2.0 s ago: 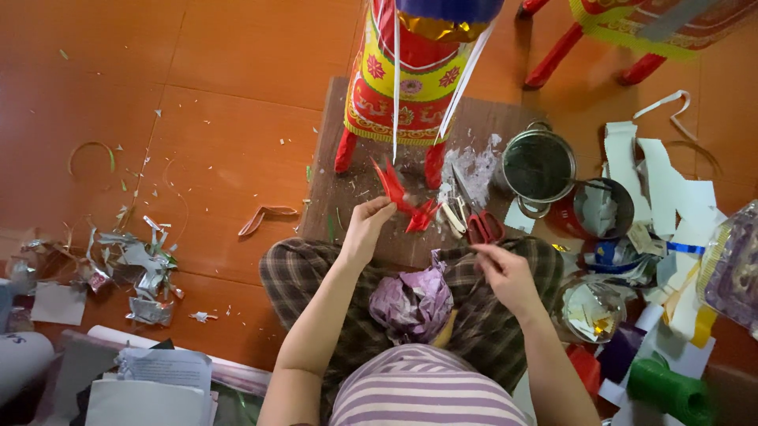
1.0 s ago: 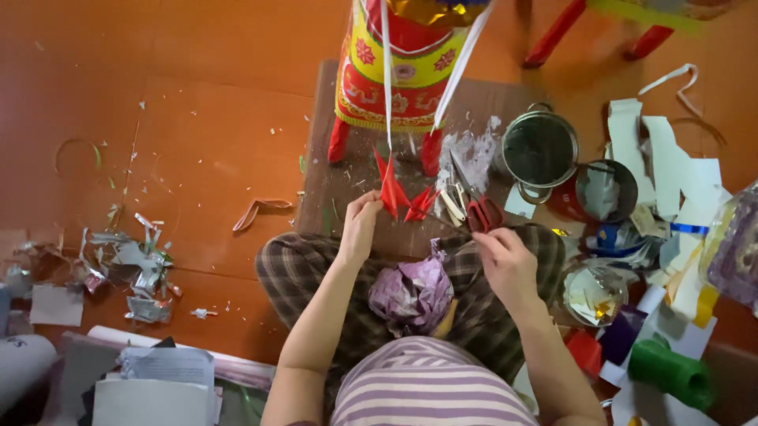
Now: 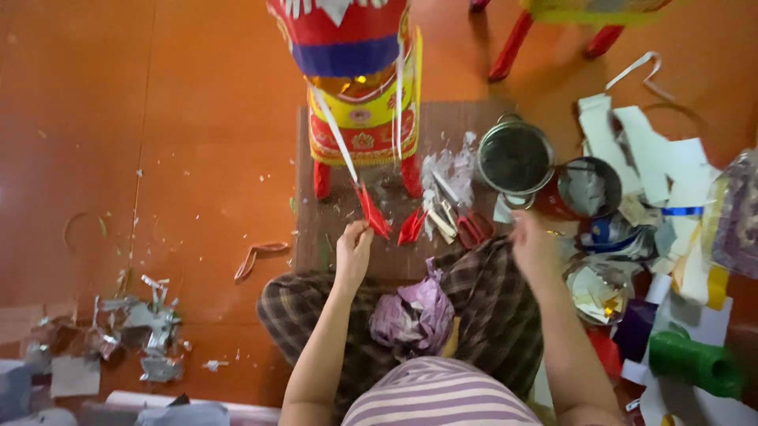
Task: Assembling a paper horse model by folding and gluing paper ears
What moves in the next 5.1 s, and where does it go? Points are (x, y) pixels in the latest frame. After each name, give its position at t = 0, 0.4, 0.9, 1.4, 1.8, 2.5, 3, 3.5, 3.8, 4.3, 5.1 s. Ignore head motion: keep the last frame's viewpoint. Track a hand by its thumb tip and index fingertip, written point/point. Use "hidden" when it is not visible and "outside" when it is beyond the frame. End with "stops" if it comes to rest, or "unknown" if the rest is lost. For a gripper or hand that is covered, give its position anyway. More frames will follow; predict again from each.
red paper ear: (370, 212) (420, 221) (301, 179) outside outside outside outside outside outside outside outside
red paper ear: (377, 213) (426, 210) (541, 36) outside outside outside outside outside outside outside outside
left hand: (369, 234)/(375, 232) (420, 249)/(424, 244) (293, 190)/(306, 184) outside outside outside outside outside outside outside outside
right hand: (521, 237)/(514, 215) (441, 243)/(430, 219) (525, 94)/(535, 85) outside outside outside outside outside outside outside outside

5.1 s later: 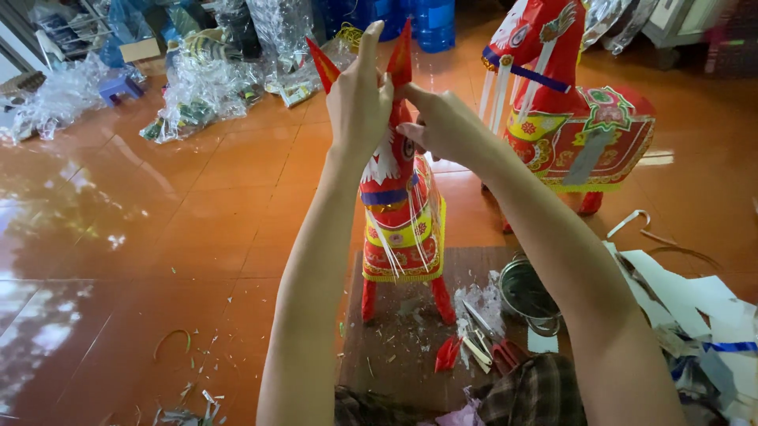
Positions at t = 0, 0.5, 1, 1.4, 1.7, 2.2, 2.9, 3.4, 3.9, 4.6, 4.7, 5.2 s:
red paper ear: (445, 353) (445, 353) (445, 353) (445, 353) (445, 353) (432, 336) (404, 340) (439, 370) (430, 388) (410, 364) (413, 364) (426, 354)
left hand: (391, 79)/(376, 23) (349, 277)/(345, 270) (425, 358)/(429, 353) (424, 373)/(425, 368) (420, 364)/(416, 367) (430, 365)/(438, 350) (401, 356)/(402, 348) (431, 378)/(433, 373) (423, 394)/(426, 397) (408, 372)/(416, 369) (410, 372)/(418, 369) (425, 365)/(426, 357)
right hand: (403, 125)/(391, 94) (548, 306)/(548, 303) outside outside (605, 398)/(604, 397) (554, 362)/(553, 360) (475, 303)/(487, 280) (457, 374)/(443, 362) (450, 381)/(450, 381) (464, 354)/(470, 355) (463, 352)/(466, 354) (440, 369)/(437, 367)

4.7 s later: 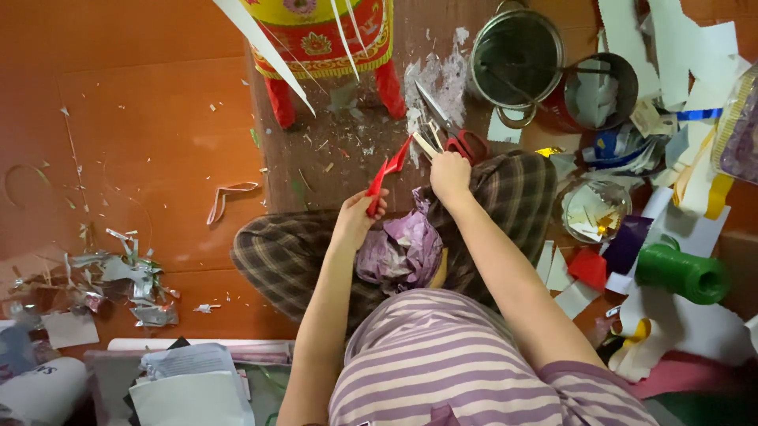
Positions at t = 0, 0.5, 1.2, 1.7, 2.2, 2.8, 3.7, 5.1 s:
red paper ear: (377, 188) (389, 177) (380, 175) (378, 176) (381, 184) (392, 180) (403, 184) hidden
left hand: (374, 197)/(383, 192) (389, 190)/(391, 179) (381, 189)/(385, 183) (379, 185)/(384, 176) (380, 191)/(385, 182) (383, 191)/(389, 183) (395, 198)/(398, 195) (396, 180)/(386, 170)
right hand: (435, 166)/(439, 167) (407, 193)/(403, 192) (407, 184)/(404, 179) (405, 195)/(398, 172) (415, 190)/(411, 157) (402, 195)/(409, 186) (404, 187)/(421, 144) (395, 191)/(389, 182)

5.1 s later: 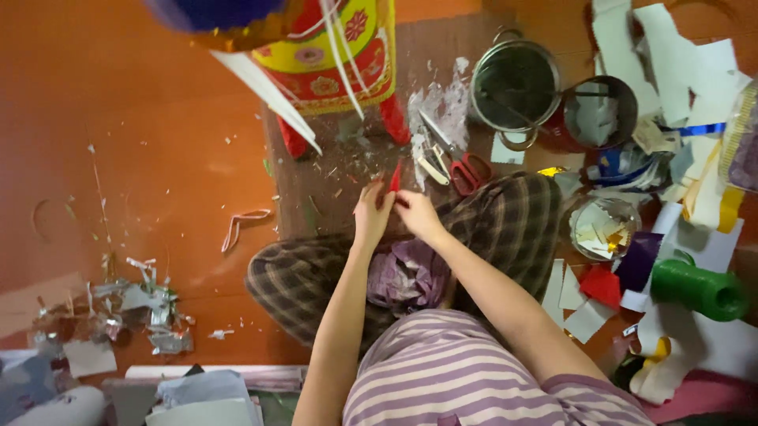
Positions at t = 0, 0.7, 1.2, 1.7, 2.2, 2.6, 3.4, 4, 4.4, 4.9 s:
red paper ear: (394, 180) (396, 181) (406, 204) (411, 218) (414, 199) (403, 195) (402, 198) stops
left hand: (393, 194)/(383, 185) (384, 194)/(388, 193) (397, 206)/(400, 205) (400, 219)/(402, 220) (402, 208)/(406, 206) (389, 205)/(390, 201) (426, 214)/(412, 213) (423, 219)/(412, 217) (420, 219)/(414, 216) (421, 217)/(416, 212)
right hand: (394, 205)/(387, 196) (456, 125)/(469, 98) (420, 207)/(409, 204) (440, 218)/(440, 215) (410, 206)/(413, 206) (434, 198)/(433, 192) (442, 222)/(432, 208) (430, 219)/(424, 195) (430, 219)/(419, 186) (425, 217)/(418, 183)

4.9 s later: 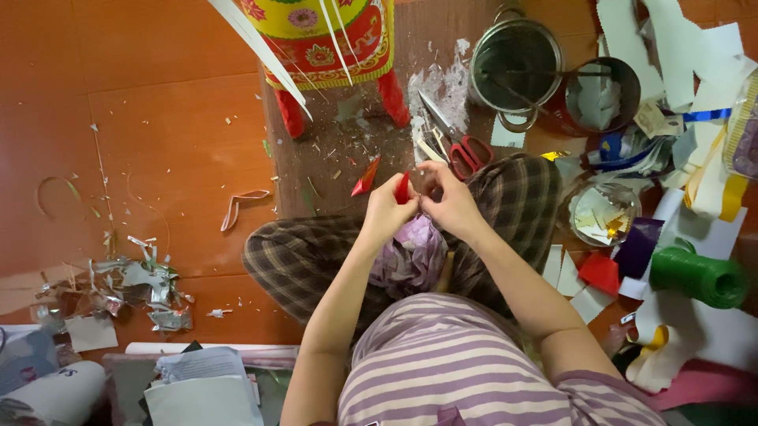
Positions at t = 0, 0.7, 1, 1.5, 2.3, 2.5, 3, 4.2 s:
red paper ear: (403, 188) (409, 185) (409, 180) (413, 177) (426, 179) (423, 180) (415, 189) (421, 184)
left hand: (419, 204)/(415, 199) (431, 200)/(427, 191) (435, 185)/(427, 181) (439, 181)/(429, 178) (432, 181)/(429, 176) (421, 177)/(424, 172) (405, 168)/(425, 165) (415, 199)/(424, 180)
right hand: (424, 204)/(417, 169) (430, 183)/(439, 164) (437, 201)/(453, 176) (602, 219)/(629, 209) (544, 210)/(551, 194) (481, 199)/(488, 183) (419, 196)/(429, 182) (418, 186)/(423, 183)

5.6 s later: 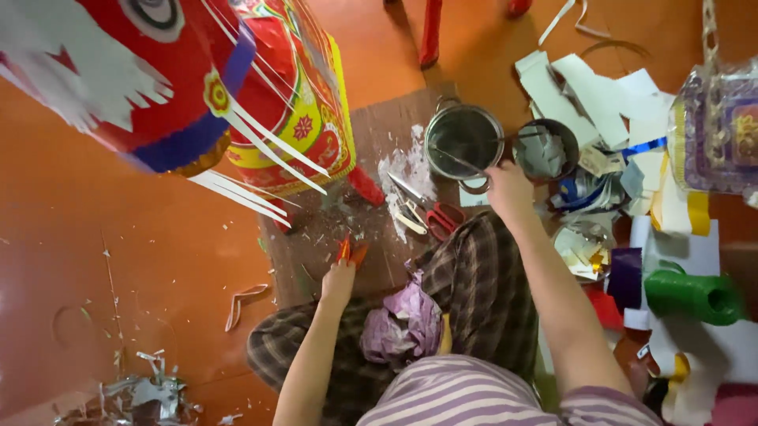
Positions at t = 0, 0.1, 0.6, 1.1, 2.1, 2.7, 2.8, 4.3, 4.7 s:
red and yellow paper horse: (225, 101) (225, 101) (225, 101) (225, 101) (225, 101) (225, 101) (225, 101) (123, 267) (85, 264)
red paper ear: (358, 254) (359, 253) (357, 222) (348, 214) (342, 219) (353, 223) (339, 230) (194, 348) hidden
red paper ear: (343, 250) (344, 249) (363, 224) (356, 214) (348, 216) (360, 222) (346, 229) (206, 342) hidden
thin dark glue stick: (462, 163) (459, 166) (452, 182) (415, 238) (398, 232) (427, 214) hidden hidden hidden
left hand: (347, 272)/(352, 264) (351, 268)/(351, 263) (371, 239)/(368, 239) (358, 227)/(361, 226) (345, 238)/(350, 242) (353, 239)/(357, 238) (342, 249)/(345, 244) (194, 346)/(193, 341) (207, 347)/(196, 343)
right hand: (492, 181)/(487, 175) (487, 189)/(486, 182) (480, 205)/(473, 200) (447, 255)/(440, 244) (441, 247)/(436, 240) (467, 231)/(466, 225) (498, 200)/(500, 200) (264, 283)/(253, 267) (288, 261)/(272, 237)

